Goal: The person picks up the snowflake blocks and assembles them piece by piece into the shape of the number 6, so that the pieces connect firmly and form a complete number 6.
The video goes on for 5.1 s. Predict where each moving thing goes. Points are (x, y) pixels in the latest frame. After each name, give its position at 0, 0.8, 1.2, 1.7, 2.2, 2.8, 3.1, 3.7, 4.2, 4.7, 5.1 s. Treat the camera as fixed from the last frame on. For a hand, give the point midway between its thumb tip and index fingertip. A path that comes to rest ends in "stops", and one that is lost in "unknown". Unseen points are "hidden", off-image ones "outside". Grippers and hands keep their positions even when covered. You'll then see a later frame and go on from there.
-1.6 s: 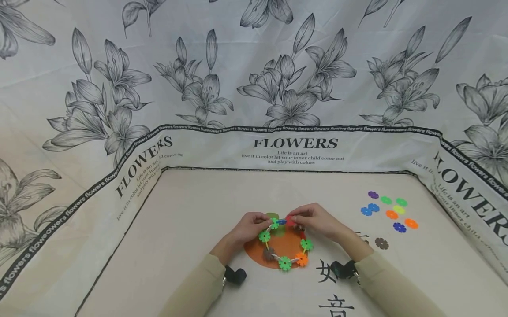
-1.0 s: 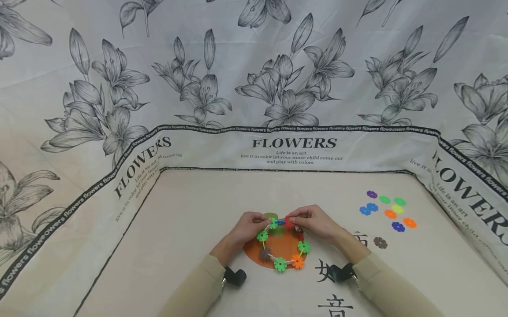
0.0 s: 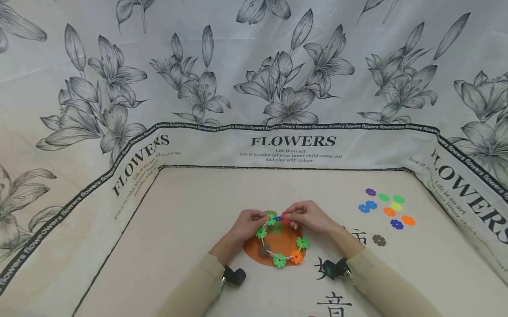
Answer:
red snowflake block: (286, 218) (278, 218) (273, 216) stops
blue snowflake block: (371, 204) (371, 204) (370, 204) (370, 205) (370, 205) (368, 206) (363, 205) (304, 210) (284, 214) (279, 216) (279, 217)
right hand: (293, 216) (286, 212) (344, 195) (373, 205) (379, 204) (379, 207) (370, 209) (312, 213) (293, 217) (289, 218) (288, 219)

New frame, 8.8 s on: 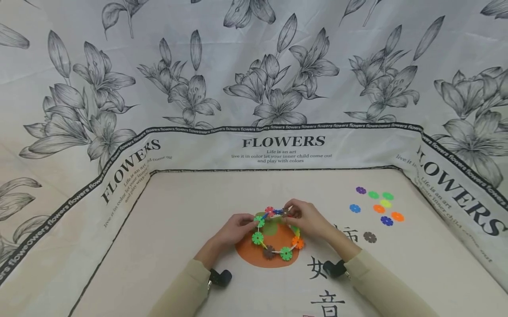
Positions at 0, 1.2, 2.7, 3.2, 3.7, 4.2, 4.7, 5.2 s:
light blue snowflake block: (355, 209) (354, 208) (301, 202) (284, 202) (267, 208) (261, 211) (261, 215) (260, 216)
right hand: (290, 215) (362, 207) (306, 201) (291, 203) (273, 209) (267, 212) stops

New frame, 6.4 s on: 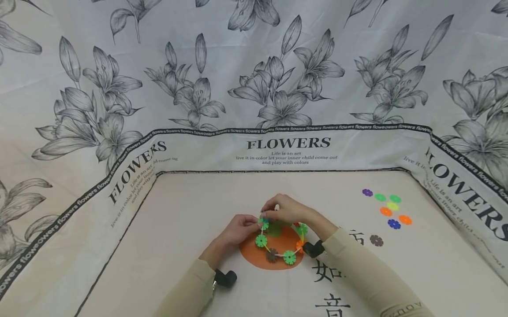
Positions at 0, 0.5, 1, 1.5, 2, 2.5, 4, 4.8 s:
purple snowflake block: (367, 192) (367, 192) (367, 192) (366, 191) (365, 191) (366, 190) (287, 200) (265, 204)
right hand: (270, 215) (271, 214) (288, 204) (354, 184) (377, 189) (376, 191) (297, 197) (276, 201)

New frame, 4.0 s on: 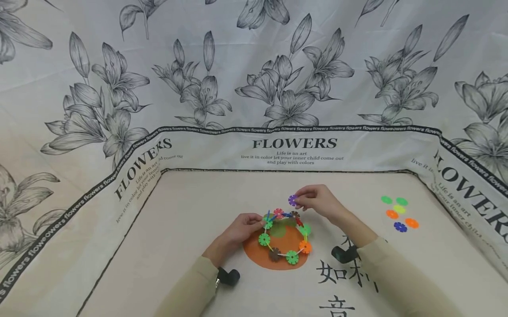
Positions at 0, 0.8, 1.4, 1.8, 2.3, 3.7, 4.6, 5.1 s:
purple snowflake block: (294, 200) (271, 204) (268, 206) (269, 207) (270, 207) (272, 210) (270, 214) (269, 215)
right hand: (303, 198) (281, 201) (279, 204) (279, 203) (280, 204) (280, 206) (278, 209) (278, 212)

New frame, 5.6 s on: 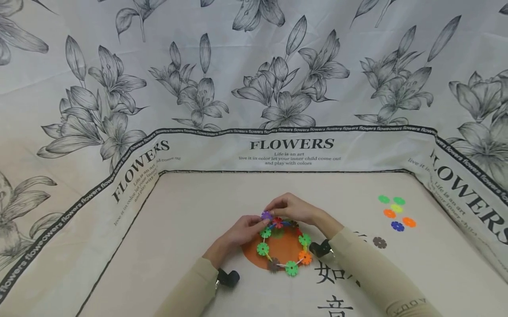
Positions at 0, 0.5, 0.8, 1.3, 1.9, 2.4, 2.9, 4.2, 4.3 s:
orange snowflake block: (409, 222) (409, 222) (409, 222) (409, 222) (409, 221) (405, 221) (392, 212) (295, 208) (289, 208)
right hand: (276, 212) (287, 207) (321, 199) (388, 199) (417, 221) (419, 223) (402, 213) (304, 205) (299, 205)

